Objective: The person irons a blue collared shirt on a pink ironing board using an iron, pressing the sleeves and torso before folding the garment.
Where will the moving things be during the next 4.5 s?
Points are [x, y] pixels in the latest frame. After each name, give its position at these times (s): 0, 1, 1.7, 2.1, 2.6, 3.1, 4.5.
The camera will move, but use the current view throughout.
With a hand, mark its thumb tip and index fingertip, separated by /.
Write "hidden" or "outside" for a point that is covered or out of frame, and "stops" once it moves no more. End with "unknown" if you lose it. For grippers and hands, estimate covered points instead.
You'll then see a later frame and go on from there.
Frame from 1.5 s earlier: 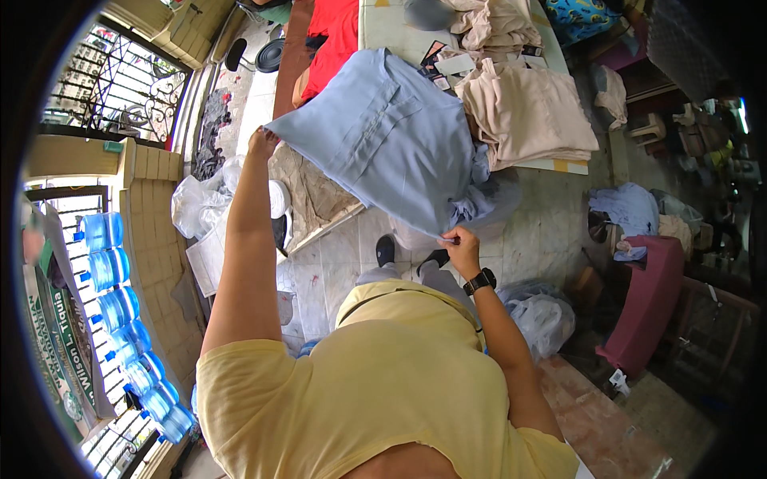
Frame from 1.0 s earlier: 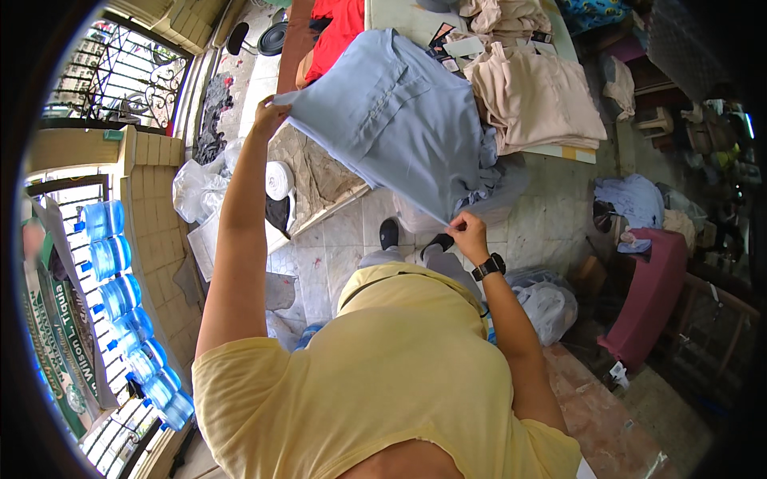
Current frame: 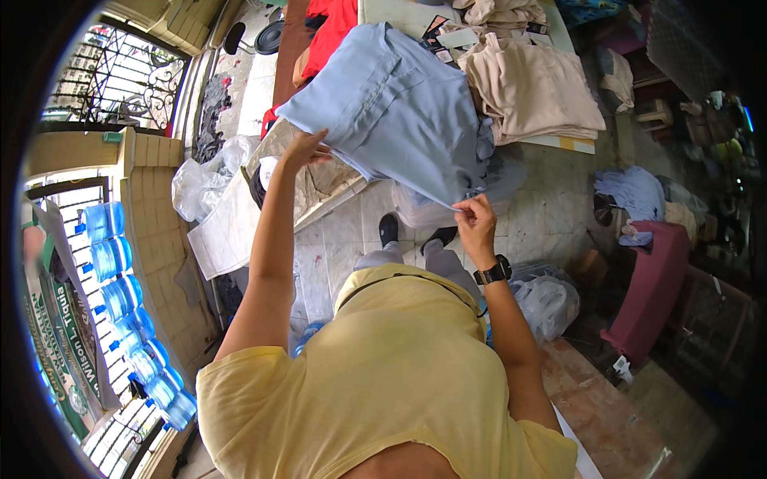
light blue shirt: [391, 110] [405, 116] [405, 116] hidden hidden hidden hidden
light blue shirt: [634, 192] [634, 192] [634, 192] [634, 192] [637, 193] [672, 203] [652, 292]
left hand: [329, 130]/[318, 131] [394, 140]/[373, 117] [600, 215]/[607, 206] [636, 202]/[640, 196] [632, 195]/[635, 189] [681, 198]/[676, 198] [654, 290]/[656, 293]
right hand: [459, 214]/[455, 208] [480, 240]/[487, 230] [596, 297]/[595, 295] [616, 285]/[616, 285] [641, 251]/[637, 252] [662, 240]/[662, 242] [635, 325]/[637, 325]

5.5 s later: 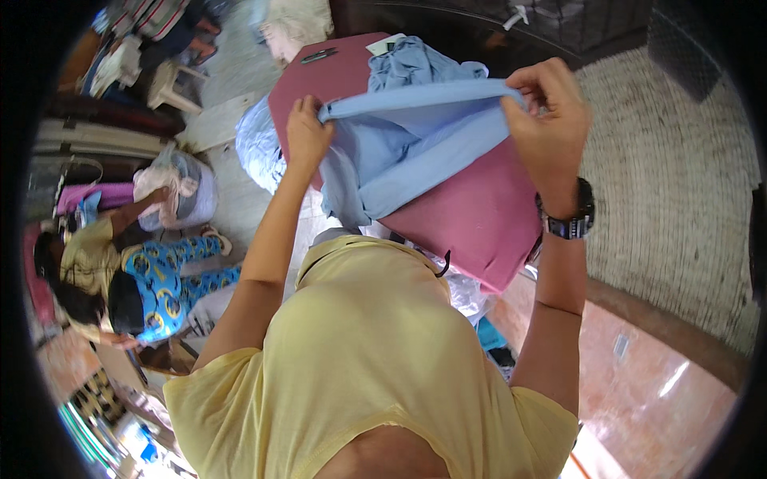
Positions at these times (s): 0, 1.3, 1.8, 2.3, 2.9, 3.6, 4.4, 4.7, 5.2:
light blue shirt: [401, 138] [320, 84] [210, 149] [428, 150] [424, 161] [412, 149] [427, 148] [434, 156] [437, 141]

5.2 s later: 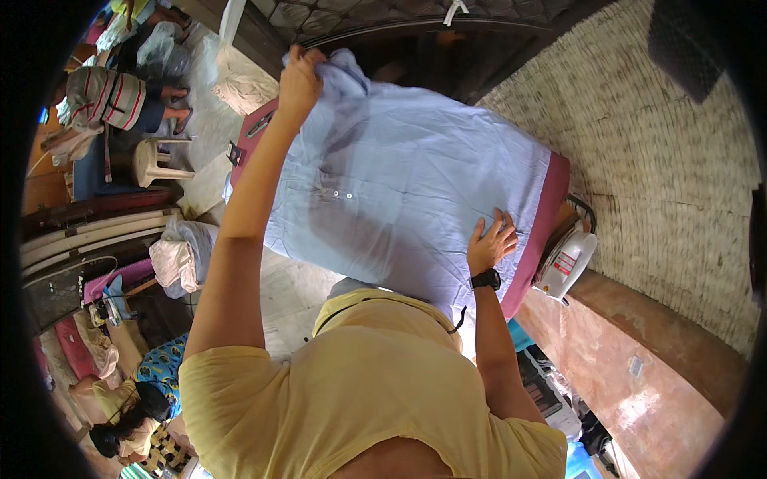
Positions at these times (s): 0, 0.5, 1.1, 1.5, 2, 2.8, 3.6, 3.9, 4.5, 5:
left hand: [314, 79]/[324, 59] [336, 86]/[341, 69] [297, 88]/[285, 86] [305, 91]/[291, 83] [514, 218]/[529, 222] [506, 226]/[511, 228] [282, 191]/[273, 181] [289, 208]/[281, 203] [287, 159]/[281, 150] [277, 128]/[270, 125]
right hand: [483, 220]/[498, 209] [499, 206]/[519, 198] [539, 147]/[551, 151] [550, 156]/[559, 160] [497, 266]/[507, 268] [480, 282]/[487, 284] [517, 232]/[530, 230] [528, 231]/[532, 232] [524, 232]/[530, 230] [525, 233]/[531, 236]

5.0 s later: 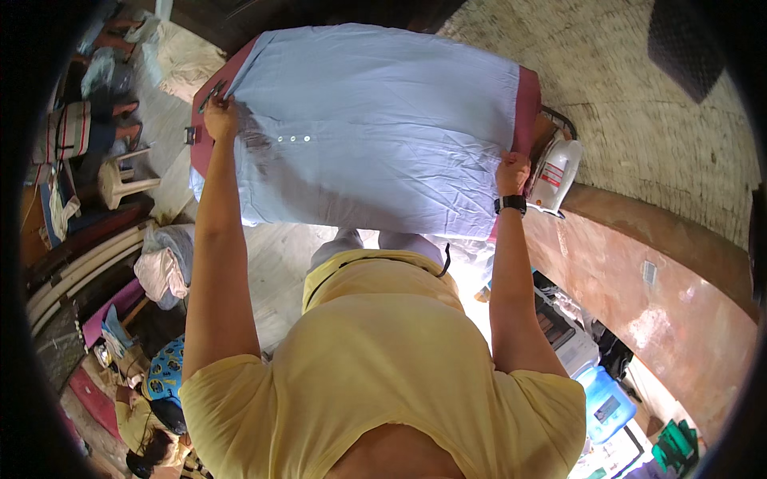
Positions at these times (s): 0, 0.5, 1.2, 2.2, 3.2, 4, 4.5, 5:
light blue shirt: [372, 132] [373, 131] [368, 121] [361, 117] [364, 125] stops
white clothes iron: [555, 175] [555, 175] [555, 175] [555, 175] [551, 174] [492, 174] [500, 172] [502, 170]
left hand: [231, 96]/[223, 96] [346, 94]/[341, 79] [493, 165]/[506, 140] [472, 146]/[473, 137] [470, 184]/[487, 163] [453, 128]/[453, 114] [332, 136]/[325, 125] [259, 126]/[244, 129]
right hand: [505, 153]/[512, 155] [497, 133]/[508, 141] [489, 186]/[506, 186] [482, 160]/[489, 151] [564, 151]/[572, 162] [491, 163]/[509, 174] [498, 155]/[516, 169] [497, 150]/[514, 157]

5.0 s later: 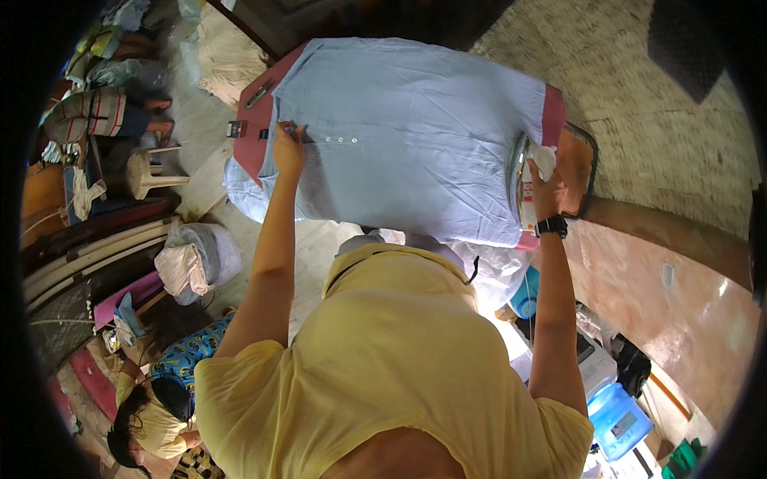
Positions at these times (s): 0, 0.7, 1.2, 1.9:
white clothes iron: [531, 180] [534, 182] [519, 171] [513, 168]
left hand: [303, 127]/[288, 129] [288, 121]/[280, 130] stops
right hand: [526, 161]/[542, 168] [533, 193]/[546, 176] [518, 180]/[533, 167] [511, 175]/[526, 163]

